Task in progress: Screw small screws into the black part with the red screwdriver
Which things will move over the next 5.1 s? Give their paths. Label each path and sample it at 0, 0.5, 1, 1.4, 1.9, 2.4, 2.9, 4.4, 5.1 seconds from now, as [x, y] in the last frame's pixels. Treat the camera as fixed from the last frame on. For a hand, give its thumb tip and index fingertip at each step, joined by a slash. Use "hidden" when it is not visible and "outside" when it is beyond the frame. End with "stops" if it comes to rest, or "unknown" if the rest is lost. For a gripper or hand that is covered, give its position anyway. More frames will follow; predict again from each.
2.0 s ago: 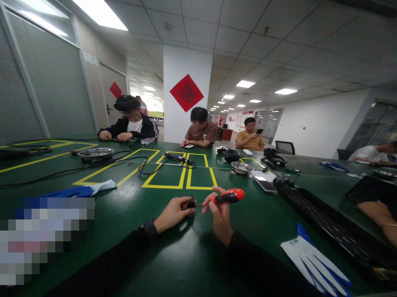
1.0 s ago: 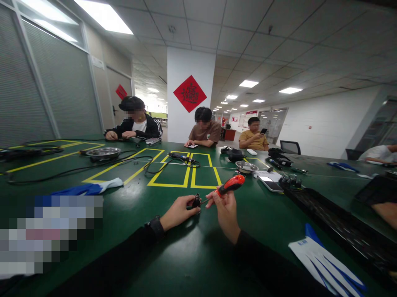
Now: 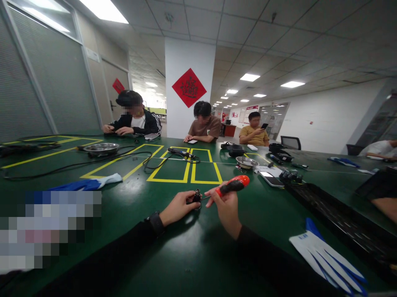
red and black screwdriver: [231, 186] [229, 185] [233, 191] [241, 201] [224, 199] [222, 202] [219, 203] [217, 202] [228, 193]
black plastic part: [195, 198] [196, 198] [196, 197] [196, 198] [192, 188] [147, 165] [148, 168] [142, 170] [198, 187]
left hand: [201, 205]/[203, 200] [201, 204]/[203, 201] [201, 204]/[203, 199] [202, 208]/[201, 191] [197, 193]/[195, 190] [153, 168]/[147, 169] [146, 169]/[144, 169] [143, 165]/[143, 168] [201, 194]/[199, 189]
right hand: [215, 191]/[221, 189] [216, 192]/[217, 187] [217, 192]/[221, 192] [226, 188]/[227, 191] [215, 193]/[216, 196] [212, 195]/[214, 198] [209, 197]/[210, 198] [210, 197]/[210, 197] [217, 187]/[218, 190]

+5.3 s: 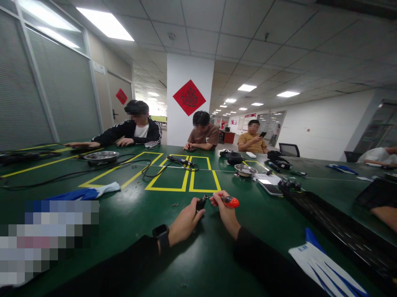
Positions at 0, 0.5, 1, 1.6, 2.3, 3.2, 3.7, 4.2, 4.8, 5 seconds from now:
red and black screwdriver: [228, 200] [227, 200] [229, 200] [226, 200] [214, 200] [222, 200] [211, 207] [209, 213] [206, 214] [206, 214]
black plastic part: [201, 204] [199, 210] [199, 214] stops
small screw: hidden hidden hidden hidden [180, 203] [186, 196] hidden hidden hidden hidden
left hand: [205, 210]/[204, 205] [206, 220]/[207, 211] [178, 195]/[176, 196] [180, 199]/[177, 202] [180, 201]/[175, 203] [184, 198]/[184, 198] [177, 193]/[178, 192] [184, 192]/[183, 201] [191, 203]/[191, 211] [195, 210]/[194, 218]
right hand: [216, 194]/[215, 196] [217, 193]/[217, 196] [219, 194]/[221, 197] [216, 195]/[216, 195] [210, 198]/[208, 197] [219, 194]/[216, 195] [211, 210]/[205, 205] [214, 211]/[203, 208] [206, 209]/[204, 205] [198, 218]/[198, 216]

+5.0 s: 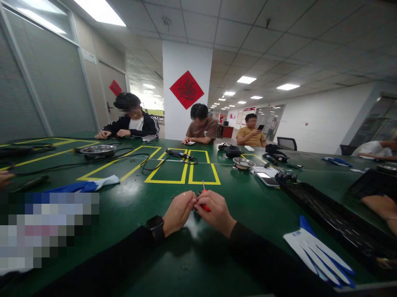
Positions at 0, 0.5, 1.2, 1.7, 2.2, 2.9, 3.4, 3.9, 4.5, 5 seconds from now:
red and black screwdriver: [205, 204] [205, 204] [205, 204] [205, 204] [205, 204] [204, 206] [205, 208] [219, 177] [225, 181] [224, 183]
left hand: [194, 200]/[194, 208] [195, 198]/[194, 207] [202, 204]/[198, 193] [198, 208]/[199, 201] [196, 206]/[196, 204] [199, 203]/[199, 199] stops
right hand: [198, 208]/[197, 206] [199, 205]/[197, 204] [210, 191]/[208, 191] [204, 198]/[203, 198] [199, 205]/[199, 206] [211, 200]/[202, 198] [212, 202]/[204, 203] [213, 187]/[212, 183] [219, 190]/[215, 187] [215, 192]/[213, 188]

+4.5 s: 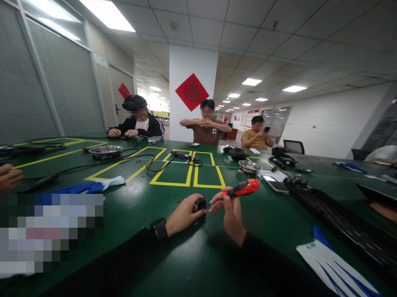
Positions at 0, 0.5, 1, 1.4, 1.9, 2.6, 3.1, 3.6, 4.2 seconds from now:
red and black screwdriver: [240, 190] [238, 192] [239, 188] [238, 192] [240, 193] [237, 195] [239, 193] [235, 180] [232, 179]
right hand: [228, 196]/[224, 192] [224, 198]/[222, 193] [225, 198]/[222, 193] [224, 199]/[221, 194] [225, 199]/[222, 194] [222, 200]/[218, 195] [223, 200]/[219, 194] [224, 190]/[222, 184] [221, 192]/[222, 181]

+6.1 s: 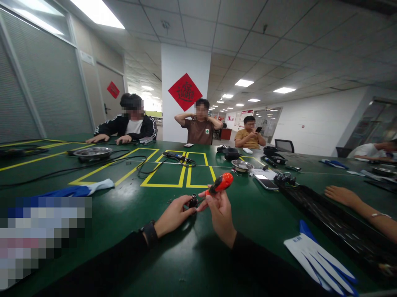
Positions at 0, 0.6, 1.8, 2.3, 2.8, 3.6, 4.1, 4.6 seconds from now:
red and black screwdriver: [219, 186] [224, 193] [220, 190] [222, 191] [224, 191] [234, 184] [229, 189] [228, 188]
right hand: [210, 197]/[211, 191] [208, 198]/[211, 195] [209, 199]/[208, 192] [210, 199]/[209, 192] [211, 198]/[210, 192] [226, 188]/[222, 188] [217, 190]/[216, 189] [216, 190]/[216, 189]

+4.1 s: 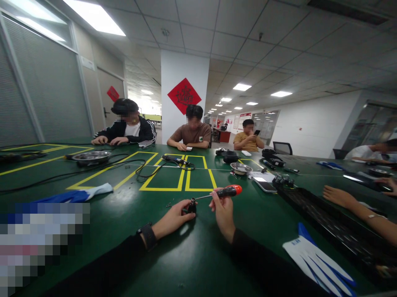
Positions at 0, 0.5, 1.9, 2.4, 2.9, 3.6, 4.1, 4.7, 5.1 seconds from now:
red and black screwdriver: [227, 191] [226, 190] [221, 198] [221, 199] [212, 197] [205, 199] [208, 198] [200, 221] [200, 221]
small screw: hidden hidden hidden hidden hidden [175, 197] [177, 196] [177, 193] [188, 200]
left hand: [195, 214]/[198, 204] [196, 212]/[198, 206] [191, 217]/[197, 198] [171, 193]/[176, 186] [171, 199]/[171, 197] [172, 199]/[173, 197] [174, 198]/[174, 197] [176, 193]/[177, 193] [184, 201]/[188, 203]
right hand: [215, 193]/[214, 191] [214, 193]/[214, 192] [213, 194]/[211, 199] [209, 197]/[213, 198] [208, 196]/[206, 197] [203, 201]/[203, 196] [206, 197]/[204, 197] [205, 213]/[195, 217] [204, 206]/[197, 205]

